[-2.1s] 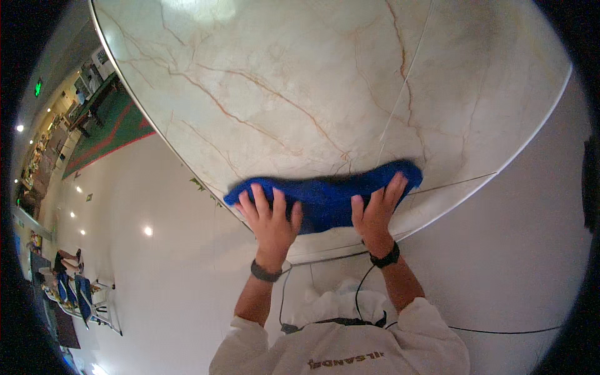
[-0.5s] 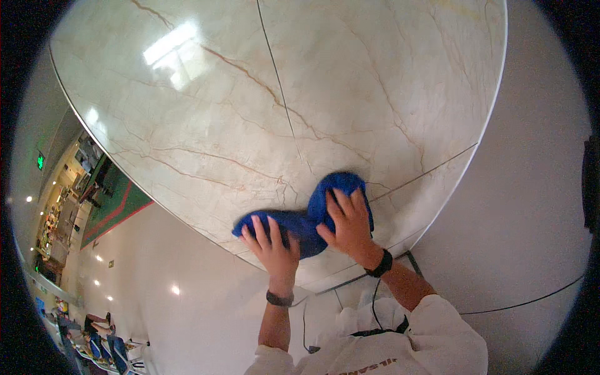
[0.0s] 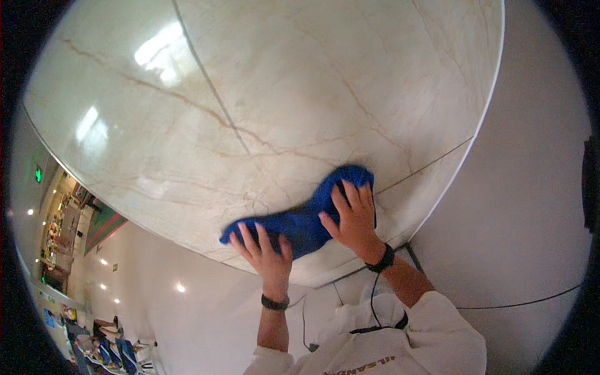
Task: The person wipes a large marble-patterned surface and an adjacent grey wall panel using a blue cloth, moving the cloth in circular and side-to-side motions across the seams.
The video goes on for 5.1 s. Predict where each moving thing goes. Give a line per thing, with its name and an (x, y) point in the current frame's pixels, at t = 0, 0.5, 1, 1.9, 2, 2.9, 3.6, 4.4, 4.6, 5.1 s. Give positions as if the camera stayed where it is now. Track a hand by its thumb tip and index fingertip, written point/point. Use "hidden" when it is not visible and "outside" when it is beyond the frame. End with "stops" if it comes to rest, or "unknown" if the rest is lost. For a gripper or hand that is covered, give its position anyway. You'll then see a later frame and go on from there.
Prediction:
blue cleaning cloth: (304, 221) (356, 182) (407, 142) (386, 197) (387, 191) (345, 235) (377, 234) (580, 226) (576, 228) (573, 241)
left hand: (279, 236)/(259, 222) (316, 210)/(292, 195) (375, 181)/(347, 147) (378, 203)/(376, 198) (376, 200)/(375, 191) (322, 251)/(327, 233) (343, 253)/(348, 249) (570, 213)/(574, 179) (568, 215)/(572, 185) (569, 235)/(580, 223)
right hand: (323, 211)/(332, 185) (383, 174)/(393, 144) (437, 129)/(454, 99) (389, 216)/(402, 183) (389, 213)/(398, 177) (353, 249)/(357, 222) (388, 235)/(433, 216) unknown

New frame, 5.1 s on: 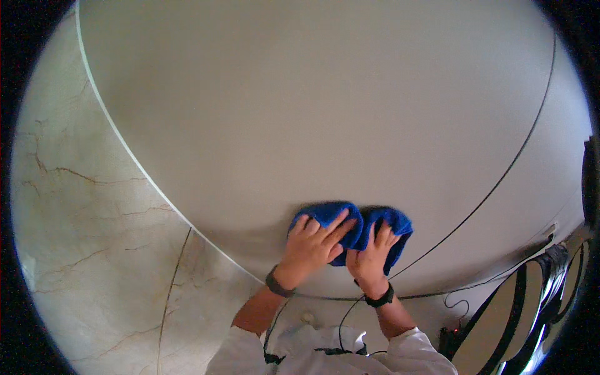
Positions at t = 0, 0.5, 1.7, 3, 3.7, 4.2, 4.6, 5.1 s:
blue cleaning cloth: (354, 232) (312, 248) (272, 238) (300, 228) (348, 248) (369, 250) (382, 250) (389, 251)
left hand: (339, 239)/(345, 218) (291, 254)/(289, 242) (259, 241)/(253, 225) (277, 228)/(265, 212) (327, 245)/(317, 234) (343, 252)/(335, 241) (359, 253)/(352, 244) (369, 253)/(368, 246)
right hand: (354, 245)/(371, 220) (325, 257)/(344, 233) (291, 251)/(300, 228) (325, 229)/(345, 212) (360, 250)/(370, 232) (384, 254)/(396, 238) (398, 256)/(413, 239) (401, 257)/(419, 241)

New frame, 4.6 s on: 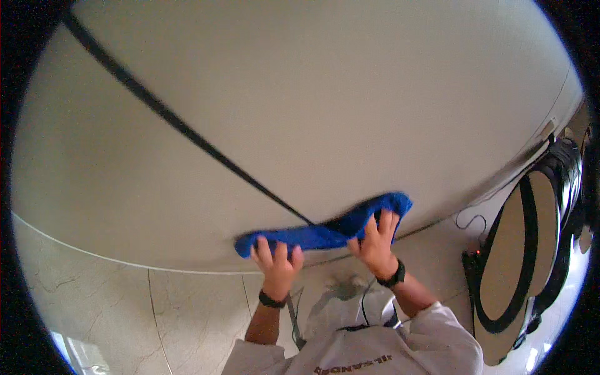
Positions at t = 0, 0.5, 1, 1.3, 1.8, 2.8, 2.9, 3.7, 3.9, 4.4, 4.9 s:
blue cleaning cloth: (324, 233) (336, 230) (326, 230) (316, 231) (309, 237) (435, 184) (433, 184) (429, 185) (425, 194) (432, 185) (338, 216)
left hand: (300, 244)/(286, 238) (311, 240)/(304, 235) (307, 243)/(303, 232) (300, 252)/(295, 239) (297, 249)/(290, 234) (418, 195)/(409, 177) (421, 195)/(413, 177) (402, 201)/(388, 187) (392, 214)/(380, 206) (401, 200)/(394, 192) (320, 232)/(314, 216)
right hand: (350, 232)/(360, 209) (359, 229)/(374, 205) (340, 233)/(342, 214) (328, 237)/(324, 219) (326, 239)/(331, 214) (436, 187)/(450, 159) (434, 192)/(447, 163) (436, 187)/(447, 155) (434, 191)/(446, 166) (440, 184)/(466, 148) (348, 221)/(355, 189)

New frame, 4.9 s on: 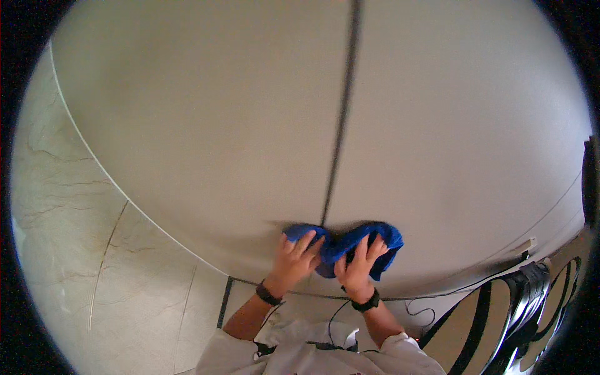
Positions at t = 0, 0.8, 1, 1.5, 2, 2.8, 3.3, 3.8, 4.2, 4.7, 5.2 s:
blue cleaning cloth: (340, 247) (233, 237) (228, 224) (238, 232) (266, 239) (392, 252) (414, 249) (409, 251) (380, 258) (288, 250) (217, 215)
left hand: (318, 253)/(322, 237) (211, 234)/(202, 221) (217, 234)/(215, 214) (233, 239)/(234, 226) (263, 247)/(263, 236) (368, 250)/(367, 234) (393, 249)/(397, 231) (392, 250)/(395, 231) (353, 257)/(358, 249) (263, 249)/(262, 238) (200, 213)/(176, 191)
right hand: (345, 255)/(366, 232) (259, 243)/(273, 230) (237, 243)/(237, 218) (246, 252)/(242, 226) (273, 262)/(271, 236) (402, 260)/(425, 241) (420, 256)/(442, 232) (414, 260)/(436, 234) (391, 265)/(422, 248) (302, 258)/(331, 242) (245, 225)/(263, 208)

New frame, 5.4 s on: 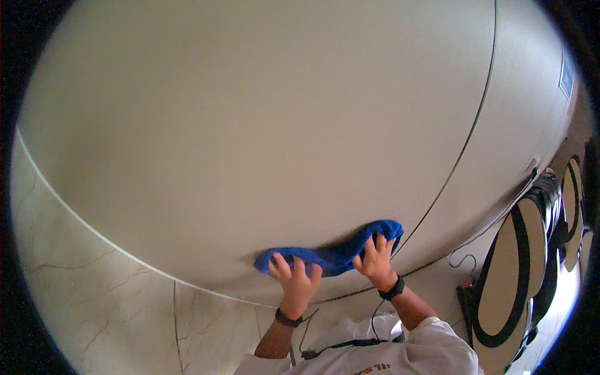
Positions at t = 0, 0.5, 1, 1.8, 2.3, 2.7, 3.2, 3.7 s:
blue cleaning cloth: (331, 257) (363, 242) (454, 214) (457, 214) (437, 229) (416, 229) (321, 259) (352, 261)
left hand: (314, 264)/(296, 258) (341, 257)/(328, 247) (441, 225)/(438, 218) (456, 219)/(464, 203) (427, 238)/(429, 229) (396, 233)/(395, 223) (300, 271)/(281, 255) (340, 269)/(345, 259)
right hand: (352, 252)/(362, 234) (385, 235)/(409, 210) (463, 211)/(481, 189) (448, 231)/(452, 210) (435, 236)/(443, 217) (421, 227)/(438, 201) (337, 258)/(335, 240) (361, 269)/(354, 255)

